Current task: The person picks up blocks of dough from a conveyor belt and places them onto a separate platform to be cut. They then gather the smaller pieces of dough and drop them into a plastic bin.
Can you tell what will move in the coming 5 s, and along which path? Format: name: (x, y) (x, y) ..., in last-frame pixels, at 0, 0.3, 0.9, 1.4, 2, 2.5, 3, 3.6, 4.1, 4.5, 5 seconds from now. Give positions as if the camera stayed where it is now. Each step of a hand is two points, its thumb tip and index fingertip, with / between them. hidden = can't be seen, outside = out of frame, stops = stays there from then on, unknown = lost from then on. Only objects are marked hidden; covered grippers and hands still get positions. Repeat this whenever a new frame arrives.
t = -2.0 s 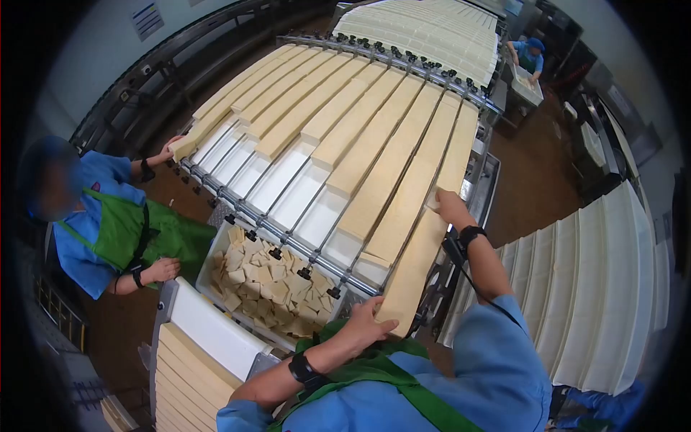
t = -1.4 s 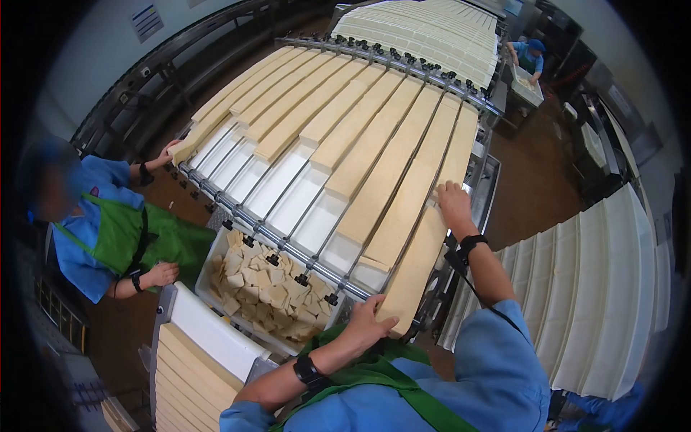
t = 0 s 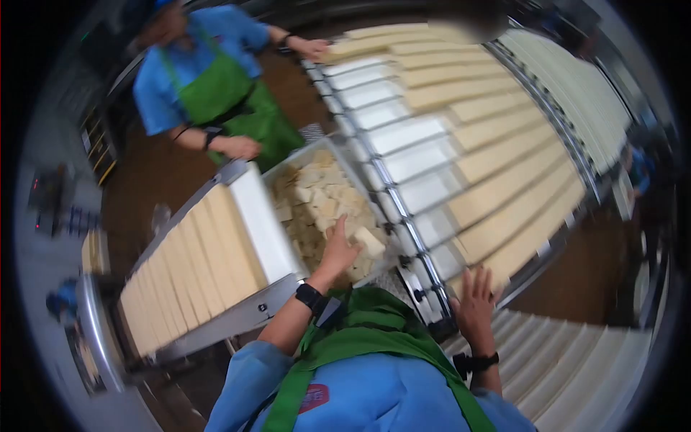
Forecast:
long dough block: (505, 262) (509, 245) stops
long dough block: (238, 238) (238, 238) (230, 245) (237, 241) (255, 221) (385, 133) (411, 132) (428, 119) stops
long dough block: hidden (200, 264) (200, 264) (200, 264) (200, 264) (200, 264) (200, 264) (200, 264) (200, 263) (205, 263) (230, 240)
left hand: (356, 244)/(345, 214) (268, 276)/(248, 268) (257, 285)/(228, 285) (263, 282)/(234, 280) (269, 270)/(237, 262) (344, 164)/(334, 132) (378, 140)/(362, 123) (292, 205)/(282, 187) (225, 300)/(206, 310) (227, 295)/(205, 302) (232, 278)/(208, 271)
right hand: (450, 302)/(463, 270) (382, 262)/(378, 229) (214, 210)/(210, 194) (221, 203)/(224, 187) (253, 186)/(263, 171) (415, 111)/(433, 103) (416, 130)/(432, 117) (365, 145)/(369, 120) (194, 235)/(186, 222) (191, 233)/(189, 220) (235, 198)/(242, 179)

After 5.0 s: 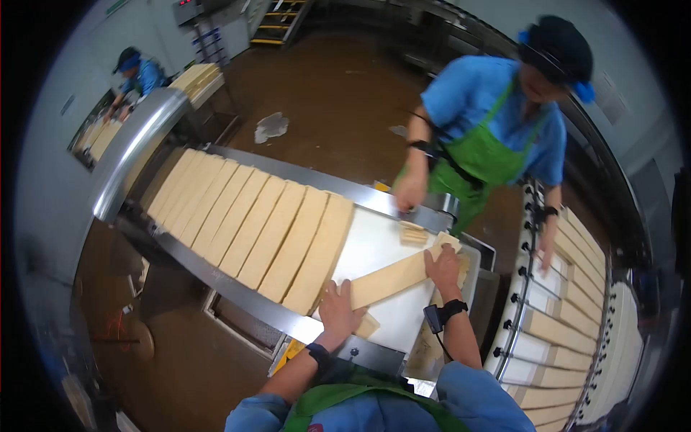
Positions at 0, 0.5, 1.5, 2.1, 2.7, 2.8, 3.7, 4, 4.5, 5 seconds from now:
long dough block: (391, 279) (467, 309) (558, 353) (560, 355) stops
long dough block: hidden hidden (305, 252) (305, 252) (305, 252) (305, 252) (305, 252) (306, 254) (308, 257) (352, 265)
left hand: (363, 311)/(347, 282) (413, 317)/(417, 291) (529, 342)/(540, 329) (457, 339)/(471, 325) (393, 337)/(398, 322) (392, 337)/(396, 321) (304, 307)/(281, 297) (298, 299)/(275, 284) (309, 301)/(281, 283) (327, 301)/(310, 274)
right hand: (425, 251)/(443, 245) (490, 305)/(505, 301) (530, 348)/(545, 339) (517, 346)/(525, 336) (519, 344)/(519, 338) (517, 345)/(521, 334) (335, 233)/(335, 216) (320, 218)/(328, 207) (322, 214)/(335, 200) (377, 233)/(394, 224)

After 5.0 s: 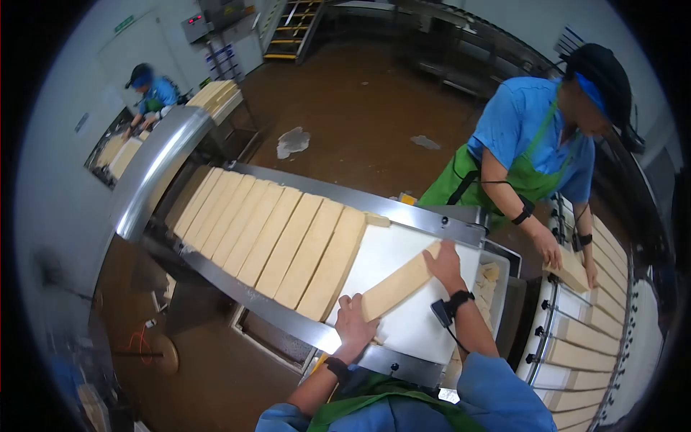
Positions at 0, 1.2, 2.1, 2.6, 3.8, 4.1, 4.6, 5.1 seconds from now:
long dough block: (399, 284) (553, 377) (566, 378) (568, 379) hidden hidden hidden hidden
long dough block: (309, 255) (309, 255) (309, 255) (309, 255) (356, 270) (359, 272) (387, 281) (413, 299)
left hand: (375, 320)/(359, 295) (551, 382)/(564, 363) (515, 357)/(532, 339) (471, 360)/(476, 348) (353, 319)/(324, 304) (355, 319)/(326, 304) (372, 320)/(350, 300) (391, 324)/(384, 293)
right hand: (420, 251)/(436, 241) (569, 372)/(571, 377) (543, 377)/(550, 370) (544, 375)/(546, 370) (370, 240)/(376, 221) (366, 233)/(373, 217) (408, 249)/(422, 238) (462, 295)/(475, 293)

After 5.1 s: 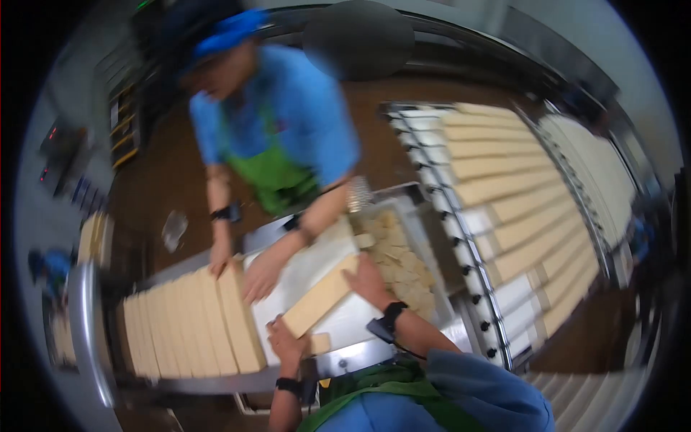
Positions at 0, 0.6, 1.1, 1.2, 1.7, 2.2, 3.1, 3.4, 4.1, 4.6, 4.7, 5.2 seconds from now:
long dough block: (322, 297) (516, 292) (521, 297) (521, 296) (539, 289) (541, 283) (538, 284) stops
small dough piece: hidden hidden hidden hidden (512, 304) (490, 303) hidden hidden hidden hidden hidden hidden
left hand: (307, 334)/(282, 315) (472, 325)/(474, 292) (503, 314)/(499, 293) (502, 314)/(500, 291) (509, 304)/(515, 286) (483, 303)/(495, 280) (406, 332)/(404, 321) (412, 336)/(412, 325) (415, 341)/(416, 330) (582, 273)/(601, 240) (617, 276)/(635, 242) (627, 306)/(642, 273)
right hand: (343, 272)/(357, 260) (537, 272)/(541, 270) (528, 271)/(535, 276) (530, 272)/(535, 276) (516, 298)/(528, 285) (499, 312)/(500, 301) (503, 309)/(505, 301) stops

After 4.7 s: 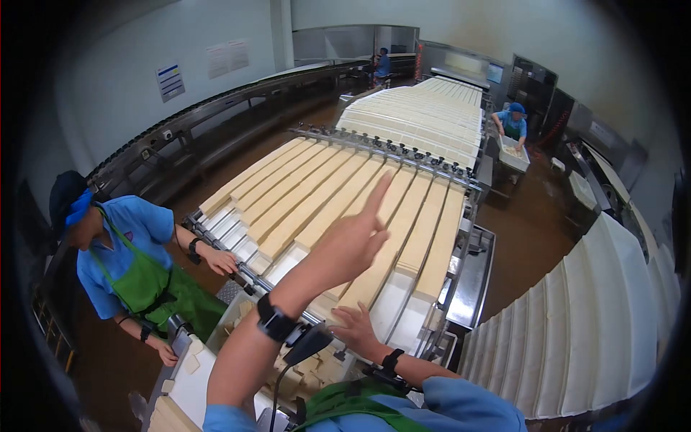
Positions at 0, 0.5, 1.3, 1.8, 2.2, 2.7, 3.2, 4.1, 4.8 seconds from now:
long dough block: (181, 422) (181, 422) (181, 422) (181, 422) (181, 422) (186, 428) (197, 402) (351, 324) (380, 319)
left hand: (383, 237)/(378, 178) (446, 245)/(444, 186) (306, 353)/(309, 329) (257, 426)/(253, 417) outside outside (226, 427)/(206, 431) (330, 373)/(311, 344) (364, 354)/(352, 335)
right hand: (338, 332)/(329, 328) (341, 332)/(329, 325) (337, 327)/(325, 306) (345, 328)/(339, 307) (210, 388)/(194, 378) (170, 399)/(162, 389) (183, 371)/(182, 355) (383, 273)/(392, 267) (386, 278)/(401, 269)

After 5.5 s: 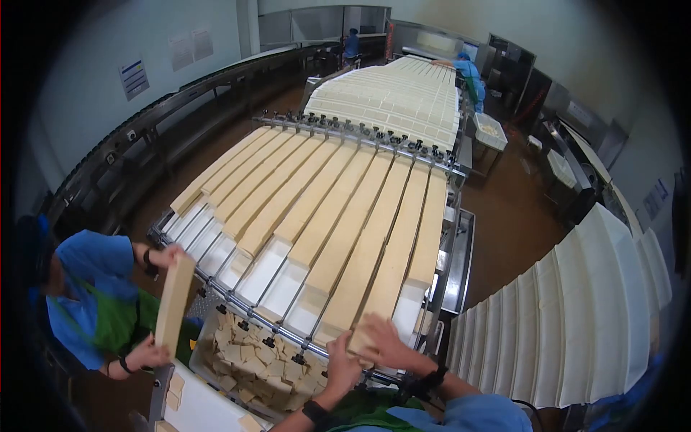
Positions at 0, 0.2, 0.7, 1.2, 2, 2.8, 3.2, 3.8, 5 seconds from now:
long dough block: outside outside outside outside (220, 411) (291, 359) (398, 344) (407, 318) (416, 295)
left hand: (360, 355)/(349, 333) (352, 360)/(347, 333) (230, 406)/(209, 396) outside outside (260, 417)/(232, 399) (380, 398)/(363, 375) (390, 373)/(378, 346) (274, 405)/(251, 395)
right hand: (361, 351)/(358, 324) (360, 356)/(353, 330) (332, 356)/(324, 327) outside/(168, 426) (174, 395)/(171, 381) (297, 333)/(309, 317) (415, 291)/(416, 285) (399, 344)/(400, 320) (390, 372)/(375, 367)

